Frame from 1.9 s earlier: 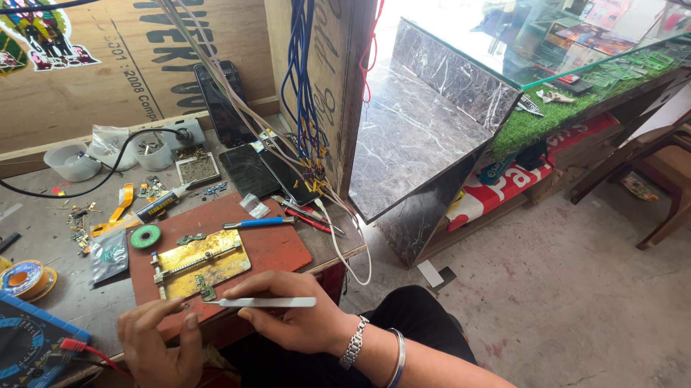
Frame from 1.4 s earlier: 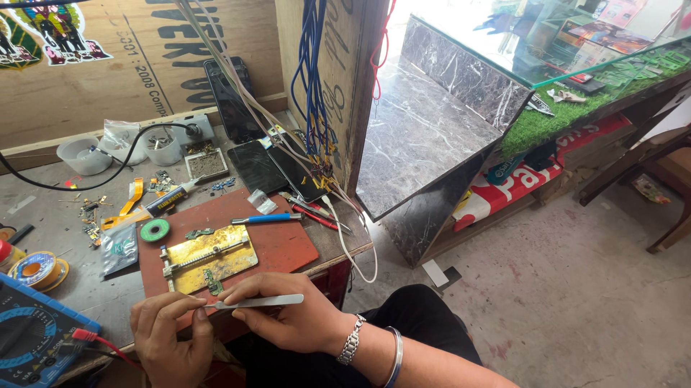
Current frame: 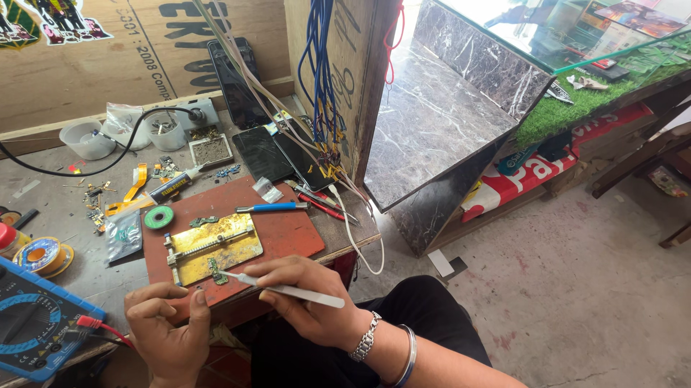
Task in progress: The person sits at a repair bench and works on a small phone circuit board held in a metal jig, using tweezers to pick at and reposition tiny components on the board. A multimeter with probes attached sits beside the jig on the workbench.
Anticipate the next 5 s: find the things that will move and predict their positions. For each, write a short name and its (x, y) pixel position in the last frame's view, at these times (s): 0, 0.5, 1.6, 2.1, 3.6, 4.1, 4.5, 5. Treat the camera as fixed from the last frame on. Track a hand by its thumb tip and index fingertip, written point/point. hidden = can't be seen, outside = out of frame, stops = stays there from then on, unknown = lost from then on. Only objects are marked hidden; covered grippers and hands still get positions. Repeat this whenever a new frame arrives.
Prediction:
silver metal tweezers: (284, 289) (299, 269) (265, 246) (267, 249) (255, 269) stops
small green circuit board: (217, 272) (217, 272) (217, 272) (218, 265) (229, 265) stops
left hand: (200, 292)/(168, 305) (192, 290)/(185, 296) (216, 273)/(178, 261) (208, 276)/(181, 261) (197, 272)/(176, 262) stops
right hand: (263, 300)/(262, 283) (275, 282)/(274, 269) (246, 244)/(242, 236) (245, 246)/(243, 237) (236, 266)/(230, 260) stops

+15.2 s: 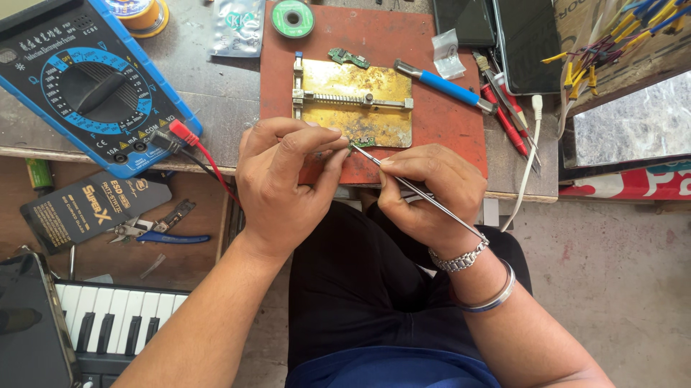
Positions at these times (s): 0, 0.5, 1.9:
silver metal tweezers: (419, 193) (421, 191) (262, 185)
small green circuit board: (361, 142) (361, 143) (362, 168)
left hand: (341, 147)/(333, 136) (341, 149)/(332, 138) (335, 172)/(329, 162)

